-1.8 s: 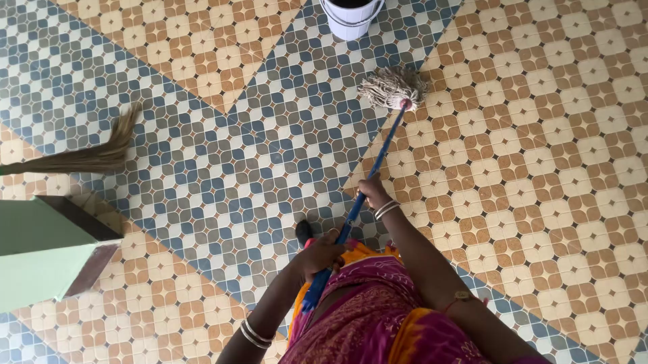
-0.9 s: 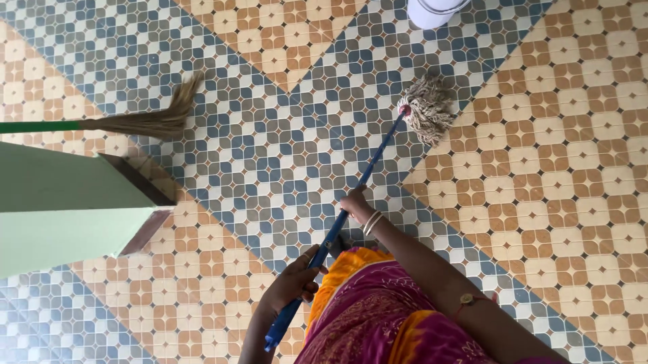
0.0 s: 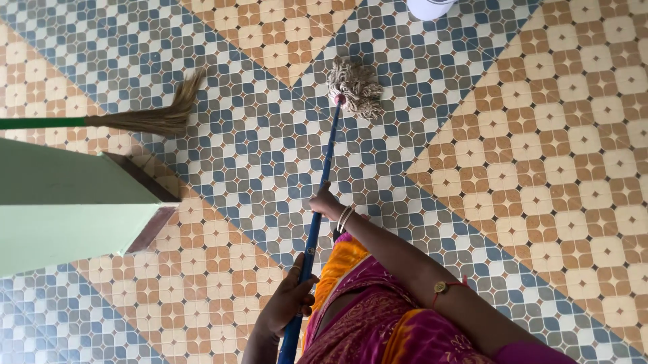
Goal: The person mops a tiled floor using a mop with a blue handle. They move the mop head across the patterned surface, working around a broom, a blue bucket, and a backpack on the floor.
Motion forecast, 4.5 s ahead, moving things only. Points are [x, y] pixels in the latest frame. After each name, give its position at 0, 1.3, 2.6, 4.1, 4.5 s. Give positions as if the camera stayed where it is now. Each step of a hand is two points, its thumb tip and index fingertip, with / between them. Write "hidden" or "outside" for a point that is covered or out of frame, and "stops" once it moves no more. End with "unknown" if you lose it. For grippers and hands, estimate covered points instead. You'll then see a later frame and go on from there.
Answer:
string mop with blue handle: [328, 164] [451, 230] [306, 220] [353, 331] [291, 315]
left hand: [310, 282]/[300, 258] [368, 317]/[371, 287] [217, 354]/[225, 322] outside outside
right hand: [313, 202]/[332, 181] [400, 241]/[426, 238] [275, 252]/[305, 242] [315, 317]/[342, 316] [254, 308]/[284, 306]

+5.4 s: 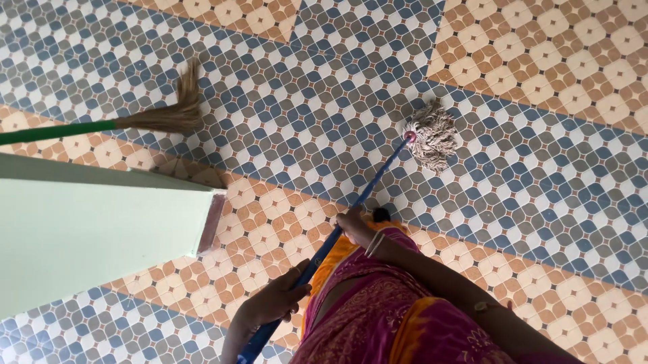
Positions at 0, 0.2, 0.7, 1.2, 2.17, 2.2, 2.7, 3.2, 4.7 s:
string mop with blue handle: [375, 182] [372, 174] [331, 136] [295, 138] [277, 86] [275, 82] [249, 17] outside outside
left hand: [309, 285]/[309, 265] [316, 284]/[311, 259] [329, 242]/[316, 229] [326, 254]/[308, 244] [312, 170]/[295, 160] [309, 164]/[292, 155] [279, 89]/[266, 80] [252, 35]/[242, 32] outside
right hand: [339, 217]/[362, 206] [340, 212]/[362, 199] [324, 183]/[340, 161] [302, 196]/[312, 167] [284, 134]/[287, 121] [283, 131]/[285, 118] [269, 78]/[277, 58] [249, 34]/[259, 16] outside

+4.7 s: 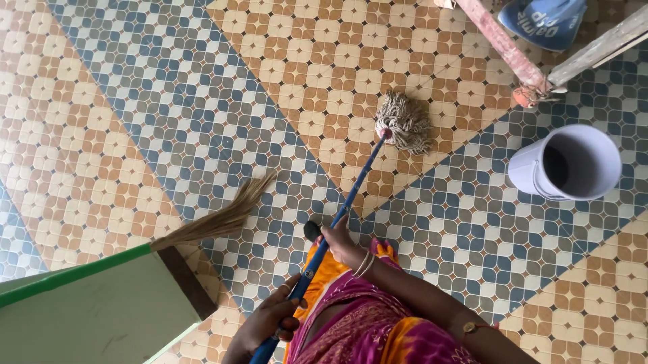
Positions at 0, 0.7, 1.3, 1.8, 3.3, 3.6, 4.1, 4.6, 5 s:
string mop with blue handle: [359, 182] [371, 117] [318, 115] [301, 84] [246, 41] [244, 29] [248, 53] [230, 9] outside
left hand: [296, 303]/[300, 277] [319, 196]/[323, 182] [252, 218]/[259, 204] [269, 179]/[270, 168] [269, 110]/[263, 108] [269, 91]/[264, 90] [270, 117]/[265, 120] [261, 60]/[252, 65] [245, 18]/[235, 25]
right hand: [323, 229]/[348, 213] [343, 158]/[369, 145] [294, 178]/[319, 164] [291, 147]/[313, 125] [264, 100]/[272, 77] [264, 88]/[272, 65] [273, 121]/[276, 99] [255, 71]/[259, 52] [237, 32]/[245, 20]

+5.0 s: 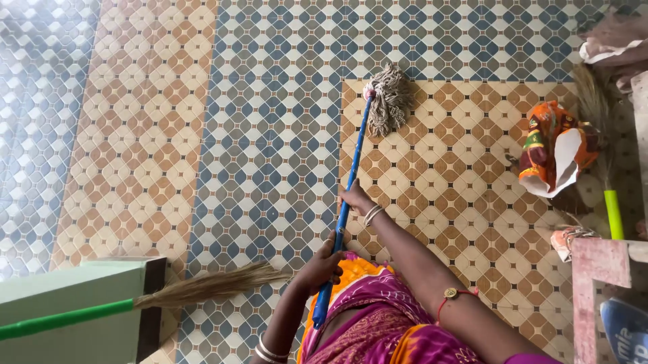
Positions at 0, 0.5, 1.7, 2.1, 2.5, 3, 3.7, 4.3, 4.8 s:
string mop with blue handle: [357, 152] [369, 137] [462, 106] [475, 88] [496, 46] [492, 25] outside outside outside
left hand: [344, 257]/[335, 232] [338, 241]/[327, 219] [421, 193]/[408, 176] [426, 167]/[417, 151] [445, 107]/[438, 98] [438, 71]/[429, 71] [424, 30]/[418, 32] outside outside
right hand: [340, 192]/[356, 178] [341, 188]/[362, 173] [413, 156]/[438, 148] [422, 138]/[447, 131] [443, 96]/[470, 89] [440, 78]/[465, 76] [425, 50]/[447, 50] outside [430, 10]/[450, 4]

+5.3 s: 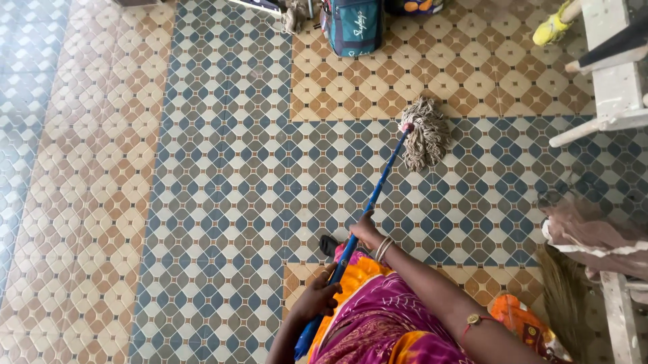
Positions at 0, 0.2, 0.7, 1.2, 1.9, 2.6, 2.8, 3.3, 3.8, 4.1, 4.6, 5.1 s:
string mop with blue handle: [384, 177] [382, 155] [354, 146] [304, 141] [252, 125] [218, 89] [210, 85] [200, 109] [169, 197] [161, 225] [176, 218] [233, 199]
left hand: [338, 284]/[334, 261] [340, 250]/[338, 231] [300, 252]/[300, 234] [278, 249]/[275, 235] [256, 233]/[252, 225] [242, 165]/[236, 160] [237, 158]/[230, 154] [227, 181]/[221, 178] [204, 286]/[197, 277] [205, 316]/[197, 312] [214, 327]/[199, 312] [256, 316]/[240, 293]
right hand: [350, 227]/[375, 210] [354, 203]/[379, 185] [324, 203]/[349, 188] [293, 201]/[312, 177] [267, 197]/[277, 170] [243, 145]/[249, 122] [238, 139]/[243, 115] [236, 160]/[235, 136] [208, 242]/[207, 214] [203, 269]/[204, 238] [210, 267]/[216, 237] [252, 247]/[261, 218]

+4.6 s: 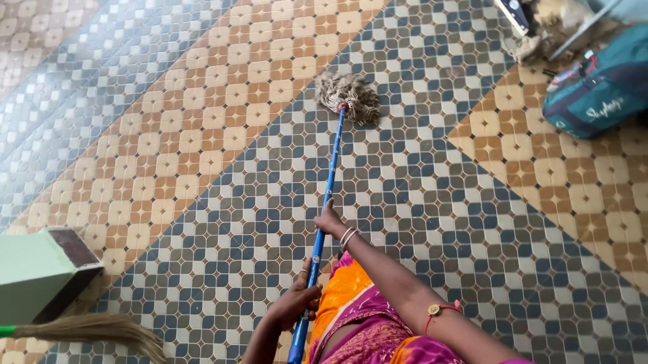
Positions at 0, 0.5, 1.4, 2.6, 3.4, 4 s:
string mop with blue handle: [333, 165] [391, 190] [419, 242] [248, 241] [306, 276] [368, 331]
left hand: [319, 290]/[304, 259] [356, 312]/[346, 275] [346, 349]/[346, 312] outside/[208, 353] outside outside
right hand: [317, 218]/[336, 197] [361, 232]/[384, 214] [372, 268]/[404, 260] [245, 292]/[269, 264] [282, 309]/[310, 288] [327, 340]/[359, 329]

